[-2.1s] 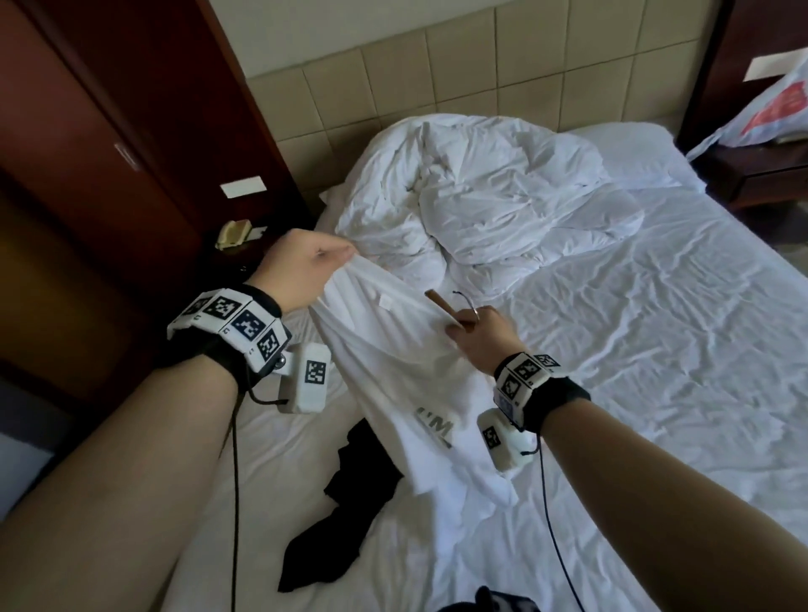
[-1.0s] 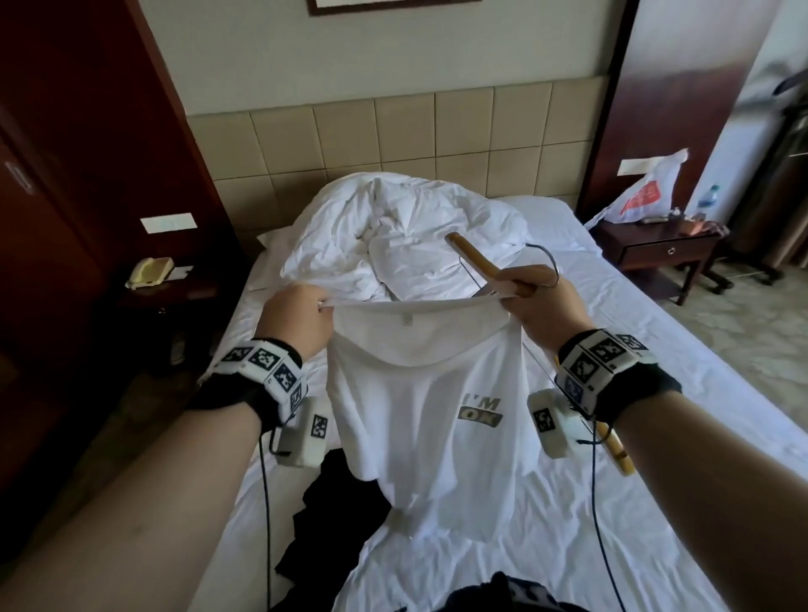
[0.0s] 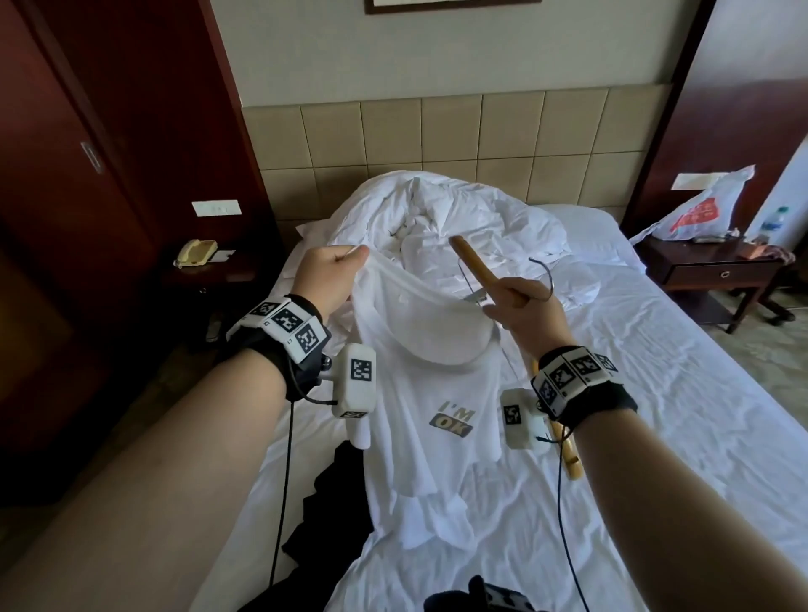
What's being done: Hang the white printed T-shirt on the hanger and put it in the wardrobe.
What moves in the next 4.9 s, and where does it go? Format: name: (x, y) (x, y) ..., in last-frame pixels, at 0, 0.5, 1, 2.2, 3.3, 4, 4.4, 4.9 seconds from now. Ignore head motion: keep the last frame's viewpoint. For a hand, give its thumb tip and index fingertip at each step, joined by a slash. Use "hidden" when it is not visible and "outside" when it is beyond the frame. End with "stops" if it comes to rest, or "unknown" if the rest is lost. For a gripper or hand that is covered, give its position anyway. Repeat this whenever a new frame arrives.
white printed T-shirt: (423, 397) (398, 387) (404, 381) (398, 375) (443, 395) (446, 402) (460, 393) (453, 402)
wooden clip hanger: (505, 294) (502, 171) (501, 171) (465, 261) (459, 237) (484, 204) (462, 201) (454, 222)
left hand: (368, 246)/(360, 259) (378, 232)/(368, 241) (362, 199)/(376, 209) (275, 213)/(273, 205) (420, 264)/(415, 260) (398, 241)/(392, 249) (373, 247)/(376, 269) (424, 254)/(420, 217)
right hand: (486, 310)/(488, 295) (534, 149)/(528, 117) (545, 136)/(511, 127) (473, 248)/(465, 238) (435, 215)/(432, 216) (499, 230)/(526, 172) (480, 222)/(496, 161) (470, 247)/(488, 189)

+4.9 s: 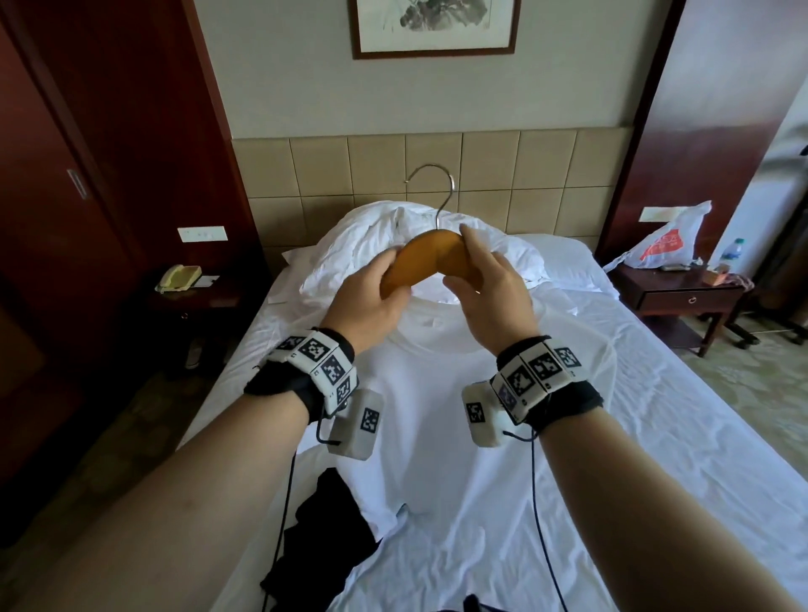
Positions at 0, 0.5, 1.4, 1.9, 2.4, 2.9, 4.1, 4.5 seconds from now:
white printed T-shirt: (436, 423) (421, 427) (445, 450) (457, 450) (444, 427) (435, 436) (405, 422) (387, 468)
wooden clip hanger: (434, 252) (393, 236) (446, 235) (479, 221) (477, 214) (425, 240) (387, 251) (377, 283)
left hand: (407, 281)/(403, 248) (378, 268)/(362, 230) (400, 282)/(380, 238) (326, 280)/(321, 291) (319, 272)/(304, 269) (417, 260)/(398, 196) (380, 269)/(352, 218) (357, 309)/(337, 271)
right hand: (450, 275)/(465, 223) (450, 277)/(474, 236) (472, 267)/(485, 206) (506, 254)/(526, 193) (501, 247)/(521, 188) (465, 269)/(476, 230) (441, 301)/(441, 273) (427, 336)/(429, 307)

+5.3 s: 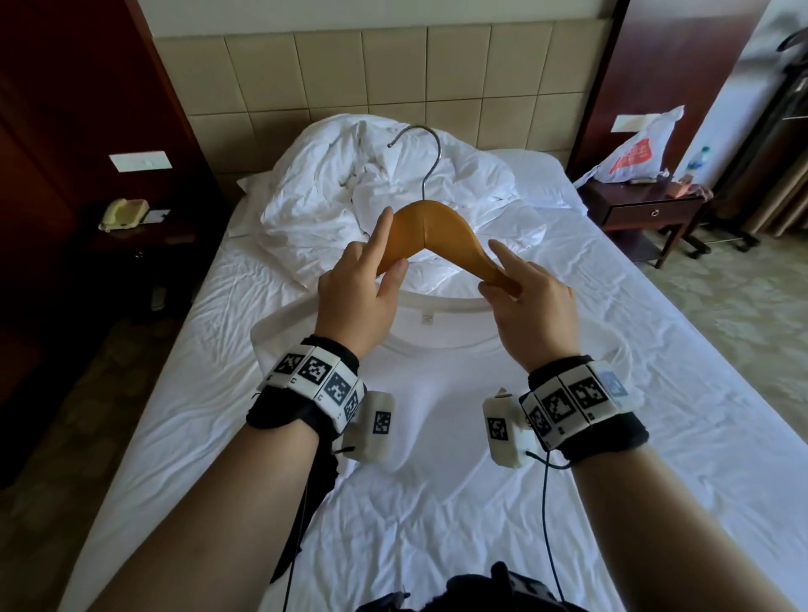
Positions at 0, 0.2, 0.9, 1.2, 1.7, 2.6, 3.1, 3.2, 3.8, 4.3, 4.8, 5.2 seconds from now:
white printed T-shirt: (436, 404) (441, 408) (52, 576) outside hidden hidden hidden hidden hidden hidden hidden hidden
wooden clip hanger: (425, 227) (413, 238) outside outside hidden hidden hidden hidden hidden hidden hidden hidden
left hand: (401, 261)/(382, 207) (394, 275)/(372, 224) outside outside unknown
right hand: (484, 286)/(489, 240) (471, 293)/(471, 256) (18, 397)/outside outside unknown

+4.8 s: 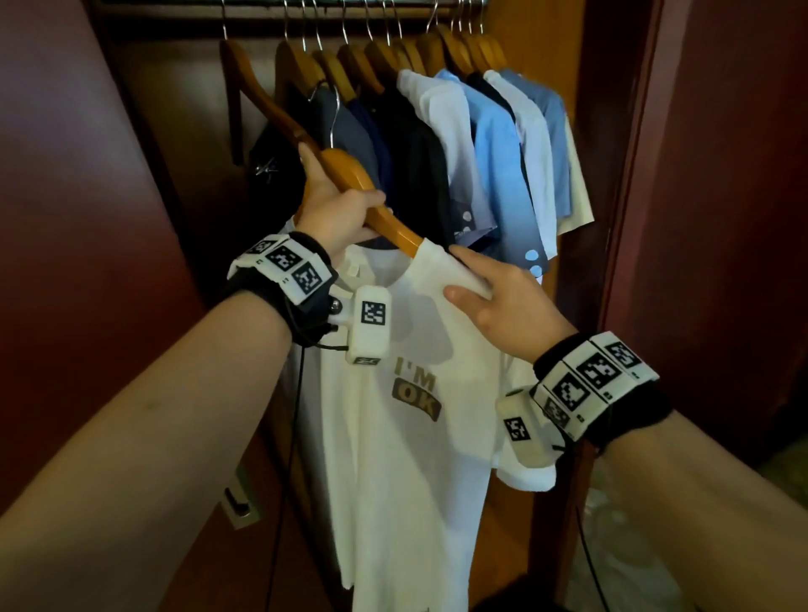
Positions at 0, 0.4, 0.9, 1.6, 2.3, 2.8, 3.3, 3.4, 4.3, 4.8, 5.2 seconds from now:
white printed T-shirt: (410, 429) (441, 393) (423, 369) (415, 354) (392, 345) (326, 277) (314, 257) (318, 259) (330, 256) (335, 253) (330, 265)
wooden clip hanger: (347, 177) (367, 177) (346, 160) (344, 147) (323, 119) (272, 31) (252, 17) (257, 19) (274, 35) (267, 43) (267, 54)
wooden clip hanger: (244, 78) (244, 78) (245, 72) (239, 71) (230, 71) (218, 61) (215, 59) (215, 59) (207, 54) (209, 57) (215, 61)
left hand: (377, 200)/(301, 152) (362, 130)/(335, 130) (319, 118)/(325, 136) (308, 111)/(320, 133) (269, 116)/(263, 103) (240, 102)/(228, 83) (231, 103)/(220, 79) (230, 102)/(217, 79) (220, 89)/(206, 67) (214, 89)/(205, 69) (225, 96)/(211, 76)
right hand: (446, 286)/(449, 243) (444, 270)/(442, 223) (425, 253)/(423, 205) (426, 229)/(426, 181) (392, 201)/(389, 155) (312, 108)/(316, 67) (282, 78)/(279, 50) (287, 76)/(284, 49) (302, 82)/(295, 73) (304, 94)/(292, 65) (294, 113)/(293, 82)

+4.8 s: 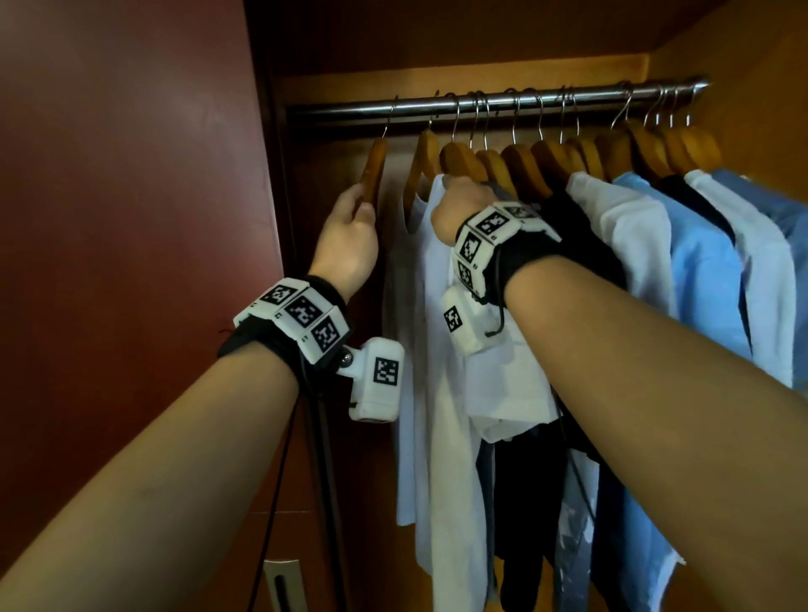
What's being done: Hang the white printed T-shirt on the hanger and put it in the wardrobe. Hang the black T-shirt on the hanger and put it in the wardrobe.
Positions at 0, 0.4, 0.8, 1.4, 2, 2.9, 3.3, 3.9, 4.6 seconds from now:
white printed T-shirt: (448, 379) (440, 388) (432, 414) (432, 414) (432, 414) (432, 414) hidden hidden hidden
wooden clip hanger: (375, 164) (378, 167) (388, 173) (397, 169) (373, 164) hidden hidden hidden hidden
left hand: (364, 204)/(363, 183) (372, 211)/(367, 189) (368, 197)/(391, 202) (327, 221)/(325, 188) (344, 262)/(343, 212) unknown
right hand: (452, 205)/(446, 175) (438, 221)/(445, 189) (401, 182)/(412, 172) (397, 204)/(411, 185) (424, 291)/(445, 244) unknown

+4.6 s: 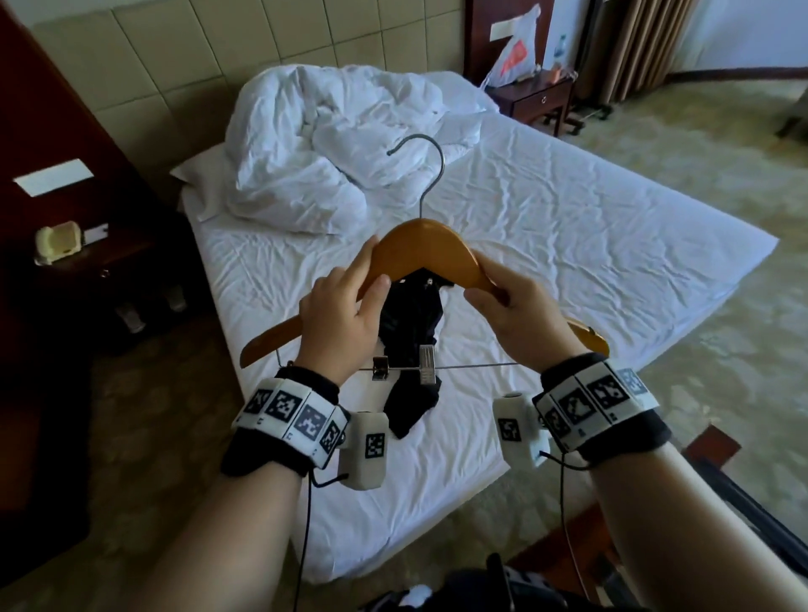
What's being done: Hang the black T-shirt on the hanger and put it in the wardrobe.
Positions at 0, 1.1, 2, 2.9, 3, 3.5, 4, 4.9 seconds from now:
wooden clip hanger: (423, 247) (448, 202) (457, 278) (451, 270) (451, 264) (456, 269) (435, 260) (444, 267)
black T-shirt: (412, 341) (412, 341) (412, 341) (417, 313) (418, 315) (420, 331) (432, 330) (431, 329)
left hand: (384, 275)/(372, 233) (409, 229)/(388, 226) (433, 358)/(414, 347) (438, 328)/(437, 344) (416, 325)/(418, 336) (401, 336)/(380, 343) (411, 354)/(407, 359) (408, 306)/(412, 315)
right hand: (467, 286)/(461, 246) (442, 201)/(436, 196) (457, 280)/(453, 280) (454, 274)/(448, 273) (452, 267)/(447, 266) (455, 273)/(451, 272) (436, 263)/(431, 263) (446, 271)/(441, 269)

